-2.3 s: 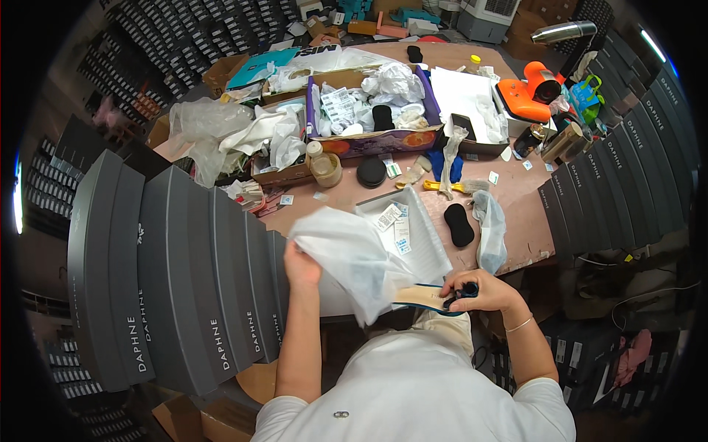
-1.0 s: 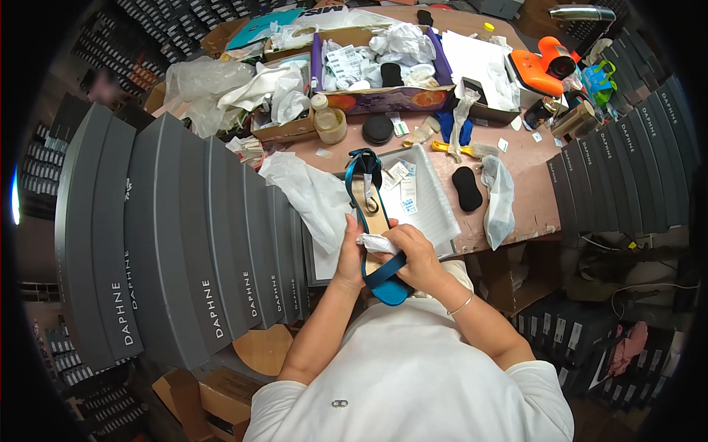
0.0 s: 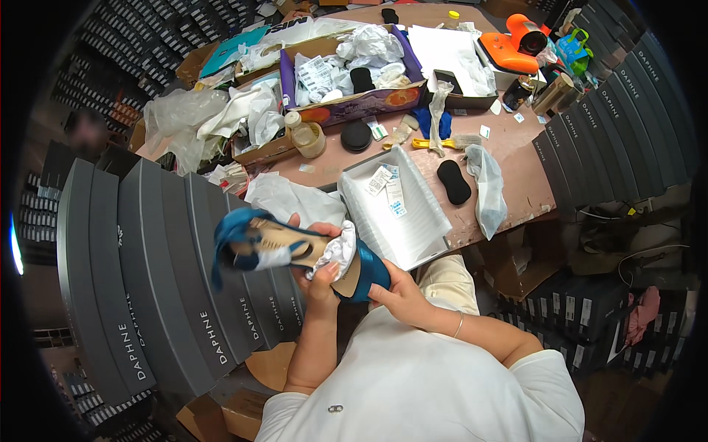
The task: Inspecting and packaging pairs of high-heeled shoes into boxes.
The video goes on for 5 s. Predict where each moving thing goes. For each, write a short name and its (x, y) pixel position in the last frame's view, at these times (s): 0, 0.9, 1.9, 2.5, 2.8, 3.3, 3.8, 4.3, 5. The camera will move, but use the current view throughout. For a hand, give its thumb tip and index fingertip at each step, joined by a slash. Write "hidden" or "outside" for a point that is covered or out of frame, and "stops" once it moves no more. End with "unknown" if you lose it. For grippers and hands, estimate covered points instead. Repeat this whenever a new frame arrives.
teal high-heeled sandal: (301, 252) (346, 247) (400, 242) (393, 223) (409, 222) (379, 205) stops
teal high-heeled sandal: hidden hidden hidden hidden hidden hidden hidden (422, 222) (399, 237)
white dust bag: (487, 190) (487, 190) (487, 190) (487, 190) (487, 190) (482, 186) (355, 224) (387, 262) (304, 211)
white tissue stuffing wad: (336, 252) (349, 267) hidden hidden hidden hidden hidden hidden hidden
left hand: (332, 266)/(299, 214) (337, 246)/(356, 227) (369, 239)/(373, 224) (398, 244)/(394, 223) (398, 238)/(402, 222) (424, 233)/(417, 215) (349, 257)/(372, 242) (358, 264)/(355, 252) (367, 236)/(403, 237)
right hand: (365, 283)/(363, 272) (370, 270)/(361, 256) (441, 225)/(433, 244) (440, 219)/(428, 212) (478, 197)/(486, 184) (481, 206)/(480, 190) (397, 258)/(399, 253) (415, 217)/(413, 189) (416, 184)/(419, 165)

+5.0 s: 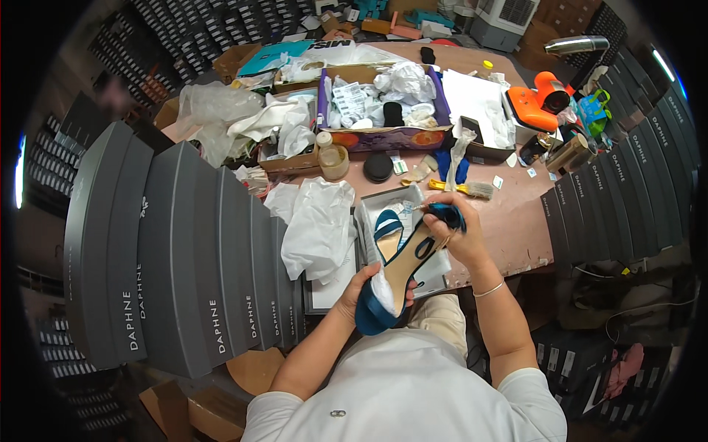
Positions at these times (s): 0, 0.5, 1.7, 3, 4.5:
teal high-heeled sandal: (387, 234) hidden (384, 252) (395, 269) (395, 265)
teal high-heeled sandal: (405, 267) (364, 259) (523, 227) (481, 232) (481, 223)
left hand: (377, 262)/(408, 268) (359, 258)/(384, 255) (387, 272)/(397, 266) (395, 238)/(400, 238) (397, 279)/(386, 237)
right hand: (429, 221)/(434, 205) (378, 300)/(380, 271) (476, 270)/(466, 255) (441, 277)/(438, 273) (432, 271)/(419, 254)

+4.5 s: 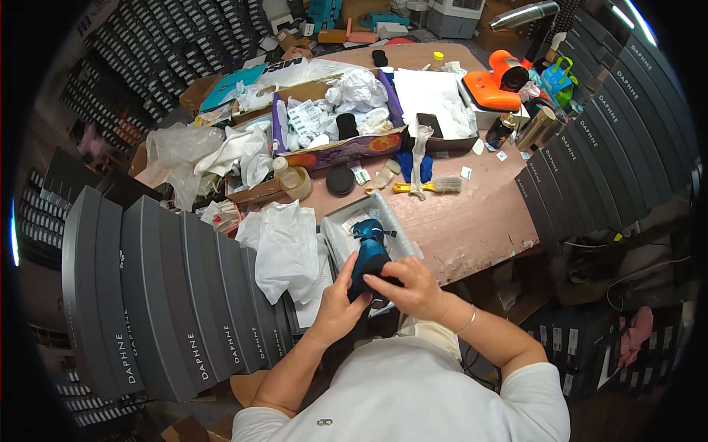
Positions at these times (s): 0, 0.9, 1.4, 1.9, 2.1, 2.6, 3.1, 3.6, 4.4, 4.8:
teal high-heeled sandal: (365, 276) (334, 285) (406, 248) (400, 279) (376, 306) (373, 331) (376, 314) (402, 304) (448, 247) (466, 222)
teal high-heeled sandal: (373, 245) (356, 341) (356, 341) (356, 341) (356, 341) (356, 341) (356, 341) (368, 280) (374, 249) (360, 254)
white dust bag: (288, 251) (288, 251) (289, 250) (313, 244) (292, 259) (309, 275) (343, 255) (387, 253) (475, 222) (465, 214)
left hand: (365, 291)/(349, 251) (377, 307)/(403, 278) (278, 206)/(272, 223) (315, 262)/(313, 241) (326, 302)/(328, 268) (327, 328)/(331, 293) (334, 288)/(334, 280) (378, 306)/(379, 303) (382, 264)/(377, 260) (369, 283)/(373, 260)
right hand: (397, 280)/(378, 265) (404, 288)/(387, 277) (438, 292)/(406, 265) (460, 319)/(405, 306) (419, 336)/(378, 308) (388, 345)/(366, 314) (381, 335)/(370, 297) (397, 284)/(387, 279) (460, 256)/(466, 245) (422, 274)/(402, 272)

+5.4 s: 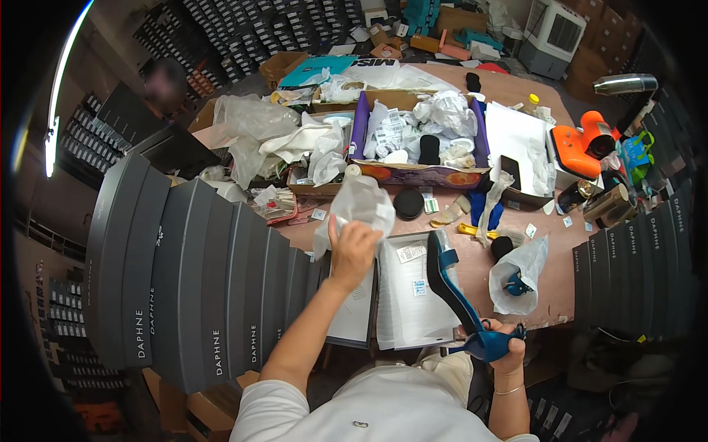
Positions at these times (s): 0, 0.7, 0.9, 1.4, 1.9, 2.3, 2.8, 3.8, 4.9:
teal high-heeled sandal: (515, 285) (515, 285) (515, 285) (515, 285) (515, 285) (515, 285) (515, 285) (515, 285) (530, 279)
teal high-heeled sandal: (462, 303) (350, 360) (366, 364) (368, 419) (348, 418) hidden hidden hidden hidden
white dust bag: (356, 212) (347, 272) (346, 274) (345, 303) (383, 318) (395, 313) (450, 293) (396, 299) (420, 315)
left hand: (367, 240)/(374, 230) (342, 310)/(336, 297) (336, 307)/(335, 305) (344, 329)/(347, 321) (391, 387)/(393, 383) (354, 350)/(368, 331) (420, 348)/(401, 318) (389, 335)/(389, 330) (422, 308)/(419, 294)
right hand: (510, 344)/(483, 341) (438, 334)/(407, 329) (449, 340)/(421, 336) (443, 360)/(416, 359) (414, 347)/(402, 326) (370, 346)/(372, 324) (446, 311)/(444, 292) (405, 320)/(407, 307) (555, 268)/(555, 258)

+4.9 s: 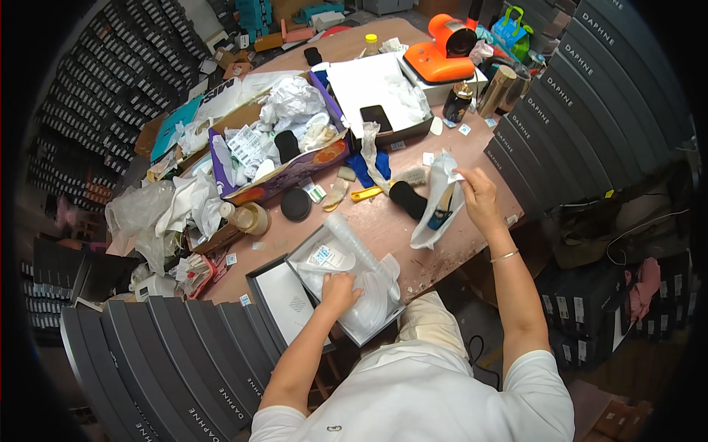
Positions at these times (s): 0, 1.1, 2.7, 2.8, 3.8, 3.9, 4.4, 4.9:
white dust bag: (438, 201) (336, 271) hidden hidden hidden hidden hidden hidden
gray shoebox base: (347, 282) (347, 282) (347, 282) (347, 282) (433, 249) (478, 215) (498, 203) (498, 203)
gray DAPHNE shoebox lid: (285, 304) (285, 304) (341, 273) (358, 268) (440, 237) (485, 204) (505, 187) (505, 187)
gray shoebox base: (106, 376) (106, 376) (106, 376) (106, 376) (106, 376) (106, 376) (106, 376) (151, 377)
gray DAPHNE shoebox lid: (80, 373) (80, 373) (80, 373) (80, 373) (80, 373) (80, 373) (80, 373) (97, 356)
left hand: (362, 289)/(353, 277) (364, 269)/(338, 263) (336, 335)/(342, 321) (350, 317)/(338, 306) (415, 306)/(404, 274) (453, 312)/(450, 273) outside outside/(115, 425)
right hand: (460, 185)/(454, 176) (379, 289)/(383, 277) (357, 242)/(349, 237) (371, 241)/(364, 240) (469, 243)/(463, 225) (512, 205)/(510, 195) (277, 344)/(244, 311) (106, 388)/(99, 339)

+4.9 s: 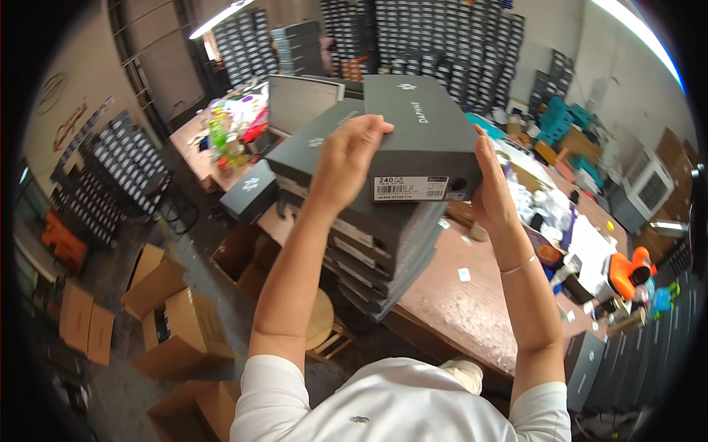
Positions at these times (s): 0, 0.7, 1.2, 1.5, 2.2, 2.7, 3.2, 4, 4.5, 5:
gray shoebox base: (581, 370) (581, 370) (581, 370) (581, 370) (581, 370) (581, 370) (568, 372) (520, 341) (526, 332) (532, 319)
gray DAPHNE shoebox lid: (589, 365) (589, 365) (589, 365) (589, 365) (589, 365) (589, 365) (576, 369) (529, 336) (535, 324) (524, 230)
gray shoebox base: (423, 177) (463, 317) (471, 318) (471, 318) (471, 318) (480, 314) (471, 297) (483, 301) stops
gray DAPHNE shoebox lid: (419, 119) (481, 309) (496, 299) (489, 294) (461, 282) stops
white foam liner sheet: hidden hidden hidden (481, 316) (481, 316) (483, 313) (476, 296) (486, 299) stops
left hand: (365, 121)/(376, 127) (458, 309)/(456, 306) (480, 290)/(479, 294) (478, 286)/(476, 277) (467, 335)/(469, 330) (463, 353)/(469, 348) (463, 342)/(468, 337) (509, 344)/(499, 333) (519, 322)/(512, 328) (516, 262)/(513, 259)
right hand: (479, 140)/(466, 130) (489, 340)/(494, 333) (523, 323)/(511, 322) (497, 313)/(488, 317) (486, 341)/(490, 337) (509, 367)/(517, 365) (564, 405)/(550, 412) (507, 386)/(503, 384) (543, 347)/(531, 357) (528, 340)/(542, 327)

